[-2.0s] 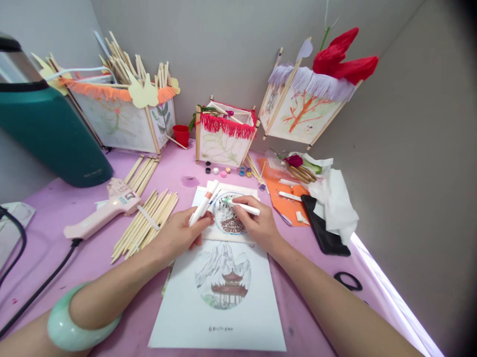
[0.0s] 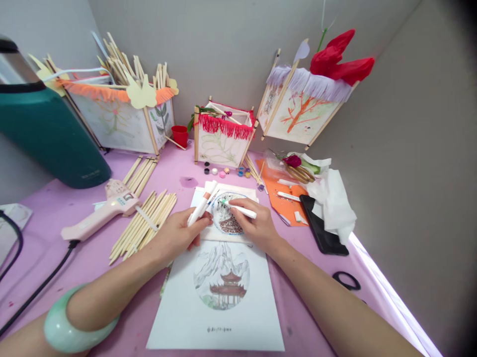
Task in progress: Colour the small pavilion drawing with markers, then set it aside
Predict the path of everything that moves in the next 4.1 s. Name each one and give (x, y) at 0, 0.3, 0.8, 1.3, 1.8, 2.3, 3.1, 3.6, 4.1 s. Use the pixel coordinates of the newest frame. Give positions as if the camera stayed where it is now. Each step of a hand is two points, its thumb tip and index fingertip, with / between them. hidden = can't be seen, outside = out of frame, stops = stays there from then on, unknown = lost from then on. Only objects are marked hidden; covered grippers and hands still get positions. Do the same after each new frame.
white marker with green band: (240, 209) (240, 206) (249, 202) (261, 200) (261, 199) (266, 198) (261, 200) stops
right hand: (235, 210)/(228, 205) (238, 206)/(231, 200) (247, 202)/(242, 200) (259, 197)/(255, 201) (258, 196)/(254, 200) (263, 195)/(261, 200) (259, 196)/(257, 202) stops

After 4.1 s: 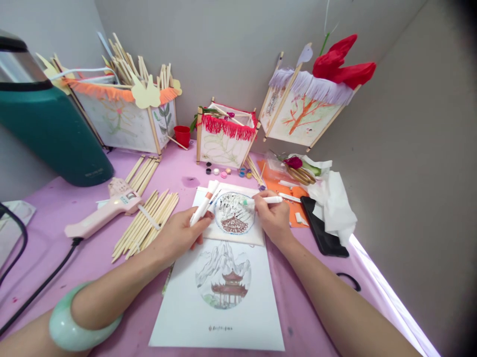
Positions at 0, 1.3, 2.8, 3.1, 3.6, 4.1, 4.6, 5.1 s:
white marker with green band: (261, 201) (260, 205) (258, 207) (258, 206) (255, 207) (258, 207) (256, 208) (254, 209)
right hand: (258, 197)/(255, 203) (257, 200)/(254, 208) (256, 201)/(253, 209) (257, 201)/(254, 209) (251, 201)/(249, 209) stops

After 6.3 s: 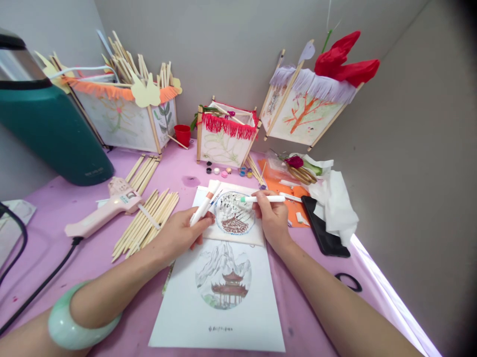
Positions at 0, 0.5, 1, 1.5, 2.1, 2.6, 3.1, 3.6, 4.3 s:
white marker with green band: (260, 199) (263, 198) (263, 198) (263, 198) (263, 198) (262, 199) (263, 199) (263, 199) (268, 192)
bunch of white markers and blue brush: (203, 206) (204, 206) (203, 206) (192, 200) (194, 204) (194, 204) (196, 205) (196, 202) (189, 198)
left hand: (214, 219)/(213, 222) (214, 218)/(213, 221) (214, 218)/(214, 221) (205, 222)/(209, 213) (211, 226)/(215, 208) (211, 227)/(216, 208) (214, 224)/(217, 209) (211, 217)/(212, 213) (202, 209)/(203, 204)
right hand: (260, 194)/(255, 199) (259, 195)/(257, 196) (263, 191)/(260, 200) (262, 193)/(259, 200) (262, 193)/(258, 200) (261, 193)/(258, 200) (261, 193)/(257, 199) (262, 193)/(259, 199) (268, 191)/(264, 187)

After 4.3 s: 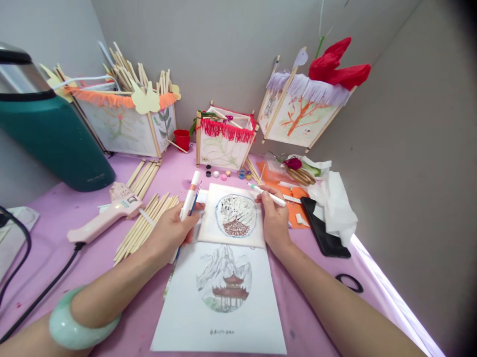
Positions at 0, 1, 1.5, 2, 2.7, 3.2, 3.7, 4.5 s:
white marker with green band: (267, 194) (268, 193) (240, 220) (245, 218) (242, 221) (262, 201) stops
right hand: (267, 193)/(263, 189) (270, 192)/(262, 189) (239, 223)/(228, 215) (243, 221)/(231, 213) (242, 222)/(230, 216) (259, 195)/(258, 200) (252, 200)/(252, 203) (256, 199)/(254, 202)

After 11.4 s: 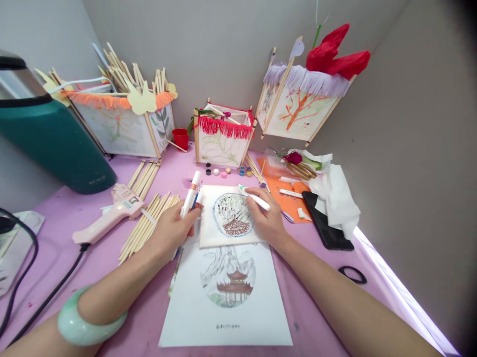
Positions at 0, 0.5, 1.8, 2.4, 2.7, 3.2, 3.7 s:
white marker with green band: (254, 197) (254, 197) (265, 186) (264, 183) (264, 183) (261, 181) (261, 192)
bunch of white markers and blue brush: (190, 198) (190, 202) (176, 195) (182, 197) (181, 197) (181, 197) (153, 185)
small pavilion drawing panel: (232, 215) (231, 213) (226, 196) (226, 192) (225, 194) (226, 197) (195, 173)
left hand: (202, 209)/(201, 211) (206, 212)/(201, 212) (193, 203)/(189, 200) (197, 208)/(191, 214) (197, 207)/(190, 214) (197, 209)/(192, 214) (172, 190)/(166, 196)
right hand: (250, 200)/(246, 193) (250, 201)/(245, 193) (256, 197)/(256, 192) (257, 197)/(255, 190) (257, 197)/(253, 191) stops

